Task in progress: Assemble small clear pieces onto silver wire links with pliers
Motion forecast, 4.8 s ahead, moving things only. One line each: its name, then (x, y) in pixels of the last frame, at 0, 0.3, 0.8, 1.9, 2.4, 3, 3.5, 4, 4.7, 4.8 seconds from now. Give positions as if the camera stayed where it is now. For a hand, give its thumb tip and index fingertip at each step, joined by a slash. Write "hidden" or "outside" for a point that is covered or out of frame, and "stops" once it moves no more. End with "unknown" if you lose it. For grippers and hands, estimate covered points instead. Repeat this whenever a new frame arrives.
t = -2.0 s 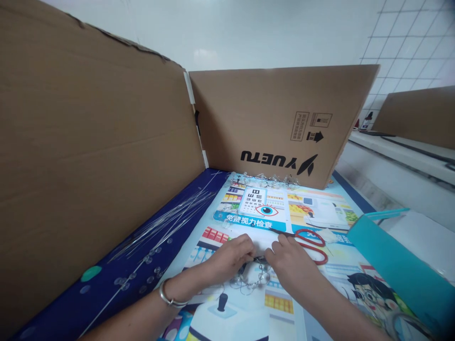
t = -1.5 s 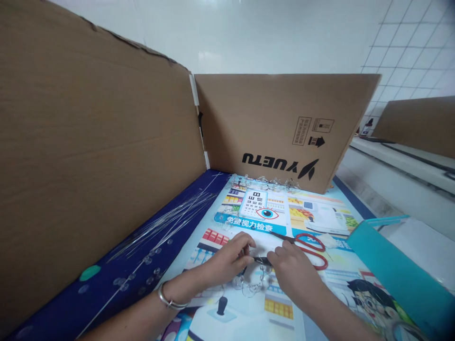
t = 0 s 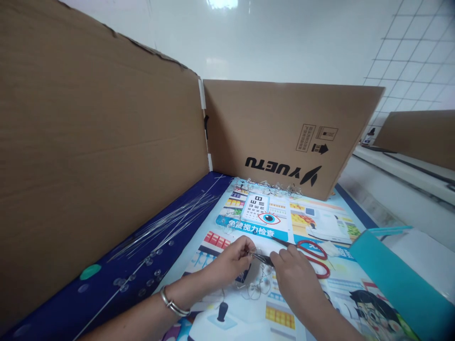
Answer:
left hand: (253, 259)/(253, 254) (252, 259)/(253, 256) (252, 256)/(251, 254) (248, 258)/(254, 254) (249, 259)/(253, 259) (246, 258)/(249, 261) (247, 257)/(250, 263) (247, 258)/(249, 264) stops
right hand: (281, 265)/(275, 266) (282, 265)/(275, 265) (283, 262)/(274, 254) (285, 266)/(277, 267) (278, 266)/(277, 272) (277, 269)/(271, 269) (282, 262)/(272, 258) (283, 258)/(272, 250) stops

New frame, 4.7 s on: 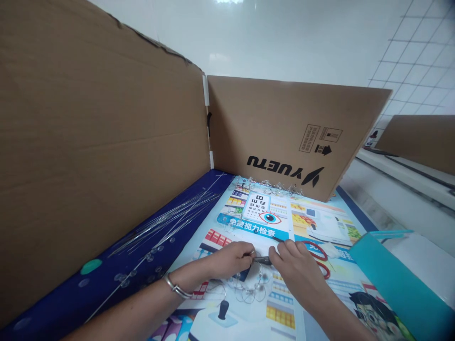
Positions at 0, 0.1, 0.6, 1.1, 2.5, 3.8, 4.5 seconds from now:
right hand: (283, 257)/(273, 251) (283, 257)/(274, 252) (284, 259)/(277, 259) (282, 261)/(278, 265) (284, 259)/(275, 254) (285, 263)/(279, 268) (281, 271)/(279, 272)

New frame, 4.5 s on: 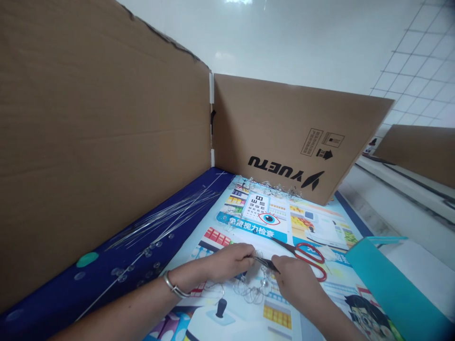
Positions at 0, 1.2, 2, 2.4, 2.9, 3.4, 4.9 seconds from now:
yellow-handled needle-nose pliers: (269, 264) (269, 268) (271, 268) (270, 271) (269, 269) (271, 272) (270, 276)
silver wire link chain with clear beads: (252, 286) (250, 294) (256, 291) (255, 296) (254, 294) (258, 294) (260, 299)
left hand: (254, 261)/(252, 268) (254, 268)/(250, 276) (252, 270)/(261, 256) (253, 265)/(256, 271) (252, 272)/(252, 277) (249, 282)/(252, 288) (251, 296)/(250, 298)
right hand: (279, 271)/(277, 273) (283, 263)/(280, 266) (287, 270)/(283, 273) (288, 273)/(282, 276) (285, 268)/(281, 269) stops

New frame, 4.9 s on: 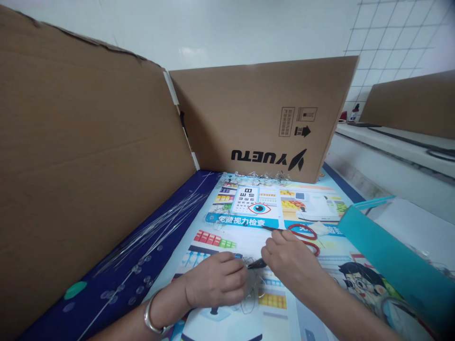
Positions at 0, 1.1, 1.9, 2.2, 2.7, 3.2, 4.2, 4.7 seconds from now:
silver wire link chain with clear beads: (252, 287) (252, 285) (251, 278) stops

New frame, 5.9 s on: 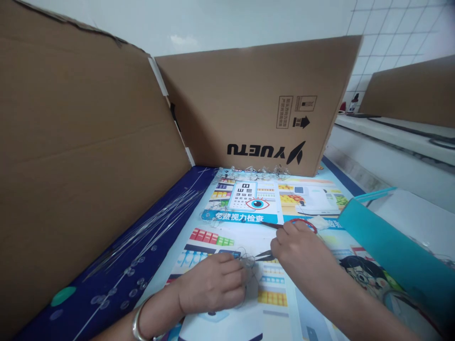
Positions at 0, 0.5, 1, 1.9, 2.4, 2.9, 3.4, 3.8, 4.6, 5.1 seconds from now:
yellow-handled needle-nose pliers: (269, 256) (265, 259) (260, 262) (260, 265) (260, 266) (260, 266) (258, 267) (257, 267) (257, 266) (260, 251)
silver wire link chain with clear beads: (252, 273) (250, 275) (251, 276) (252, 279) (250, 279) (250, 280) (249, 280) (248, 280) (249, 280) (235, 278)
left hand: (241, 289)/(237, 292) (241, 290)/(236, 293) (241, 289)/(237, 292) (244, 291)/(236, 295) (244, 292)/(236, 295) (244, 291)/(235, 294) (245, 286)/(235, 291) (246, 284)/(234, 291) (246, 283)/(236, 290) (237, 262)/(236, 271)
right hand: (283, 248)/(283, 254) (279, 252)/(279, 256) (274, 254)/(273, 257) (274, 258)/(273, 261) (275, 258)/(274, 263) (275, 259)/(274, 262) (273, 262)/(271, 265) (273, 262)/(270, 264) (273, 262)/(270, 264) (274, 250)/(269, 251)

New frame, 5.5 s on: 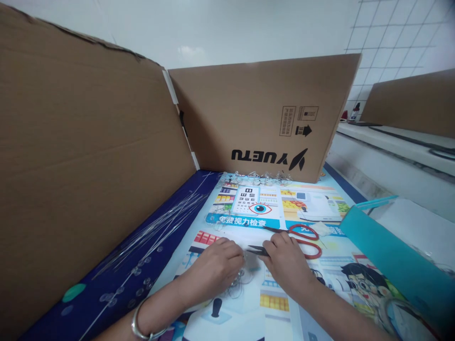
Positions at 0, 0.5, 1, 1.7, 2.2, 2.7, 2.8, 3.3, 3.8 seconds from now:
yellow-handled needle-nose pliers: (262, 251) (261, 251) (262, 250) (277, 245) stops
silver wire link chain with clear beads: (238, 278) (234, 280) (232, 285) (243, 295) (245, 294) (245, 293) (245, 293) (244, 294) (243, 290)
left hand: (239, 264)/(240, 271) (239, 263)/(240, 271) (241, 264)/(242, 268) (241, 264)/(248, 266) (240, 272)/(242, 268) (238, 266)/(244, 267) (238, 265)/(243, 268) (239, 259)/(244, 264) (243, 256)/(245, 255)
right hand: (263, 255)/(267, 250) (262, 256)/(265, 250) (263, 255)/(266, 249) (253, 267)/(252, 271) (255, 264)/(254, 272) (256, 261)/(256, 268) stops

